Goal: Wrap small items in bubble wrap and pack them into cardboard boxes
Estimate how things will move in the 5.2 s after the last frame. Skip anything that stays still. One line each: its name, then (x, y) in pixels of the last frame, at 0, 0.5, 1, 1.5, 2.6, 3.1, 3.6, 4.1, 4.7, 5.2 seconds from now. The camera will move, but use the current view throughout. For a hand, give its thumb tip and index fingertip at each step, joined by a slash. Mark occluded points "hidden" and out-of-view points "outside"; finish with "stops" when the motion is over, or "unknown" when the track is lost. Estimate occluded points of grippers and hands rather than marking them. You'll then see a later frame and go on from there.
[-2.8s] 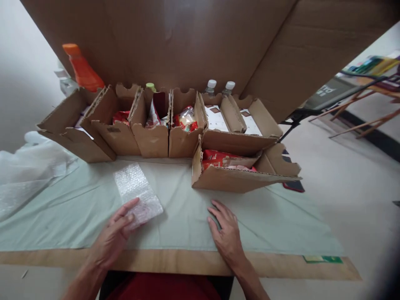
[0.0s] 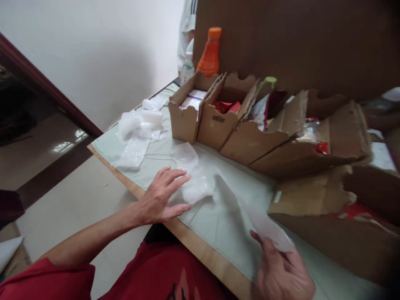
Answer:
wide bubble wrap sheet: (256, 217) (152, 157) (133, 131) (138, 141) stops
narrow bubble wrap strip: (193, 172) (194, 175) (188, 172) (229, 223) (247, 236) (247, 236) (237, 228) (239, 231) (237, 230) (228, 223)
left hand: (189, 205)/(191, 182) (159, 167)/(163, 155) (134, 132)/(127, 123) (210, 219)/(206, 215) (224, 179)/(211, 185) (220, 185)/(212, 191) (218, 190)/(209, 192) (214, 189)/(208, 190) (203, 186)/(206, 174) (220, 218)/(228, 204)
right hand: (263, 240)/(261, 234) (215, 231)/(216, 217) (204, 198)/(199, 193) (259, 262)/(255, 260) (279, 272)/(266, 264) (292, 275)/(273, 263) (275, 270)/(260, 257) (282, 264)/(284, 256) (297, 266)/(301, 257) (221, 226)/(230, 207)

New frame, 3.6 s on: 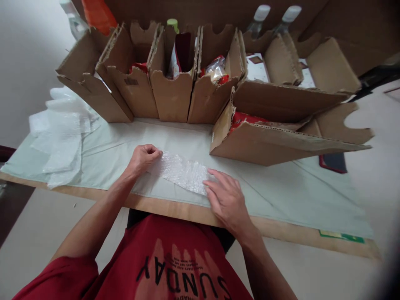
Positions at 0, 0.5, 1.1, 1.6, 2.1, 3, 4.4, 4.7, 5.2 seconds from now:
narrow bubble wrap strip: (181, 173) (188, 175) (188, 176) (184, 174) (194, 175) (193, 179) (181, 173) (179, 177) (179, 170)
left hand: (162, 152)/(157, 157) (160, 153)/(156, 156) (150, 155)/(149, 143) (177, 174)/(180, 159) (175, 175)/(179, 160) (160, 159)/(166, 151) (185, 136)/(189, 136) (183, 152)/(188, 147) (176, 207)/(181, 193)
right hand: (213, 187)/(205, 185) (222, 181)/(224, 176) (227, 177)/(229, 169) (179, 180)/(182, 162) (212, 186)/(222, 169) (221, 180)/(221, 177) (191, 202)/(186, 191) (190, 213)/(184, 197) (195, 203)/(186, 189)

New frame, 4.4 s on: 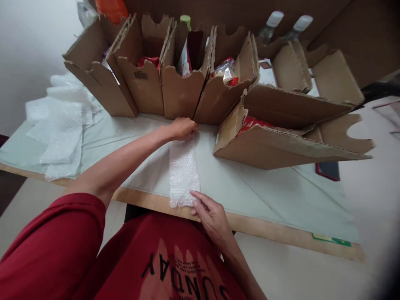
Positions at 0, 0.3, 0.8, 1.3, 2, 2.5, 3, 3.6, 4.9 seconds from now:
narrow bubble wrap strip: (184, 171) (183, 175) (182, 168) (185, 163) (187, 162) (185, 159) (184, 158) (182, 155) (184, 164)
left hand: (190, 134)/(193, 135) (188, 150)/(193, 145) (178, 205)/(184, 191) (174, 187)/(179, 185) (175, 177)/(178, 166) (178, 192)/(186, 181) (177, 171)/(181, 166) (184, 182)/(185, 164) (179, 166)/(181, 159)
right hand: (194, 200)/(189, 190) (192, 211)/(186, 195) (198, 201)/(190, 188) (195, 184)/(191, 186) (188, 189)/(186, 179) (191, 187)/(185, 183) (195, 175)/(194, 166) (190, 175)/(184, 172) (189, 172)/(187, 162)

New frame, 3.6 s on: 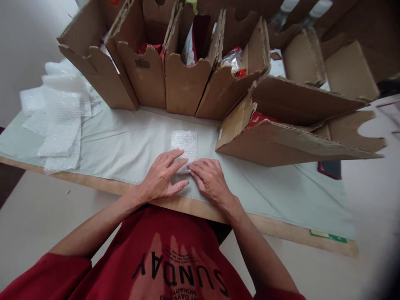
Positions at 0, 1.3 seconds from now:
narrow bubble wrap strip: (184, 152) (186, 161)
left hand: (186, 178)/(188, 160) (180, 162)/(183, 156)
right hand: (192, 172)/(186, 169) (191, 168)/(189, 159)

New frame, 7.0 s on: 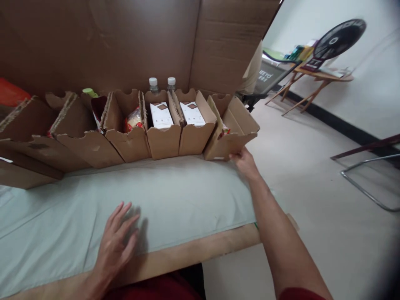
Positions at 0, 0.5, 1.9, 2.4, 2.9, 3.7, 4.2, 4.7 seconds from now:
wide bubble wrap sheet: hidden hidden outside outside outside (99, 227) (11, 224) outside
cardboard box with red packets: (221, 140) (209, 121) stops
cardboard box with white carton: (196, 123) (196, 123) (167, 170) (141, 157) stops
left hand: (134, 228)/(141, 217) (125, 232)/(130, 223) (123, 198)/(116, 176) outside outside (50, 249)/(73, 236) outside outside

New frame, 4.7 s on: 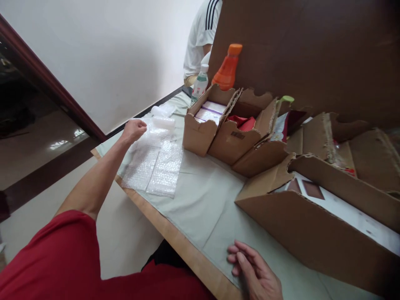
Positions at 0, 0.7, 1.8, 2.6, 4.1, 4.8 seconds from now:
cardboard box with white carton: (322, 221) (322, 221) (322, 221) (339, 226) (399, 257) (399, 257)
long bubble wrap strip: (152, 132) (159, 96) outside (287, 288) (276, 278) (271, 274)
left hand: (148, 128)/(148, 128) (143, 100)/(139, 94) (264, 294)/(260, 289) (262, 218)/(259, 206) (220, 217)/(218, 210) (235, 259)/(245, 243)
right hand: (237, 249)/(232, 242) (240, 251)/(232, 242) outside (354, 268)/(344, 256) outside outside

